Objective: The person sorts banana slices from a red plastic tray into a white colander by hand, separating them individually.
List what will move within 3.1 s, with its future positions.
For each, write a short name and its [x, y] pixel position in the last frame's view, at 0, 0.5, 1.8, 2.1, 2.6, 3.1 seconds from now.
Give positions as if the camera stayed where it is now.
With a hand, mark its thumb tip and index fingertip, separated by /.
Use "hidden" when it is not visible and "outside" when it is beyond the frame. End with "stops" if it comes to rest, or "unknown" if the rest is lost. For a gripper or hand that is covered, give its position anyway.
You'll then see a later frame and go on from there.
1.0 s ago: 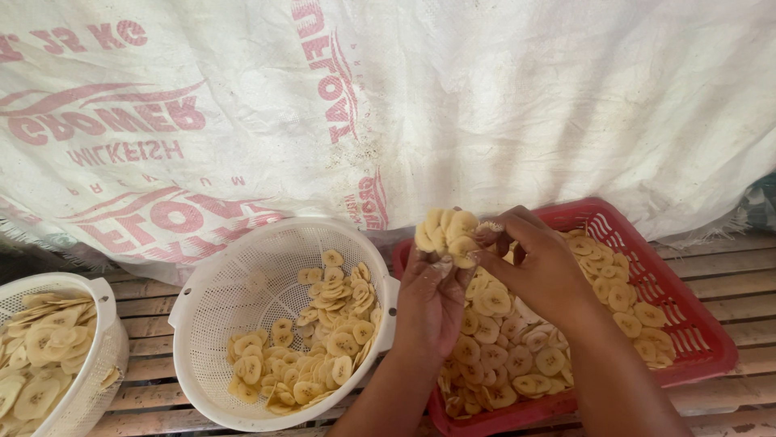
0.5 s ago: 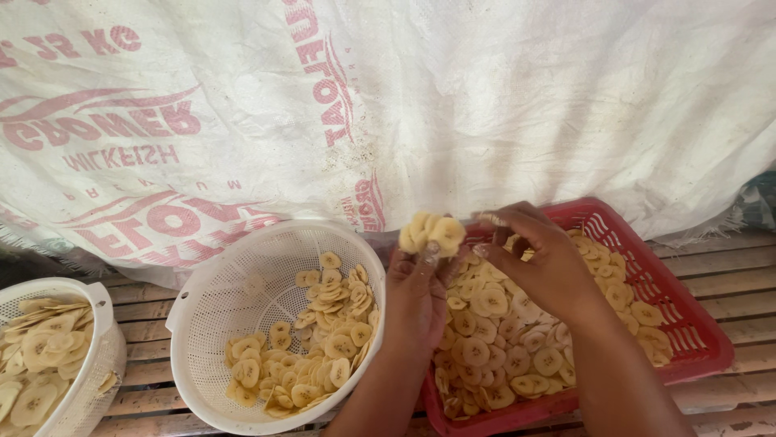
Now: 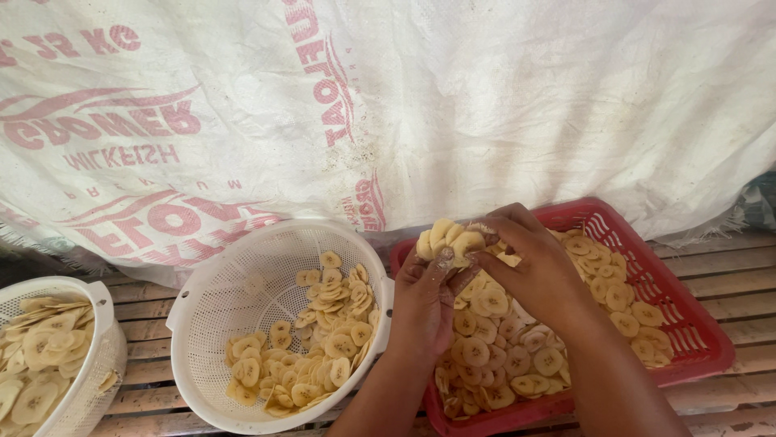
clump of banana slices: [445, 240] [426, 235] [445, 240] [438, 245] [441, 246] [428, 243]
banana slice: [468, 245] [457, 303] hidden hidden hidden hidden
banana slice: hidden hidden hidden hidden [473, 258] [490, 306]
left hand: [443, 248]/[451, 235] [421, 244]/[428, 226] [445, 253]/[452, 237] [433, 247]/[441, 237] [453, 250]/[457, 240] [425, 248]/[426, 230]
right hand: [473, 255]/[473, 223] [478, 290]/[466, 275] [473, 265]/[470, 230] [473, 274]/[470, 255] [483, 257]/[473, 229] [503, 287]/[495, 274]

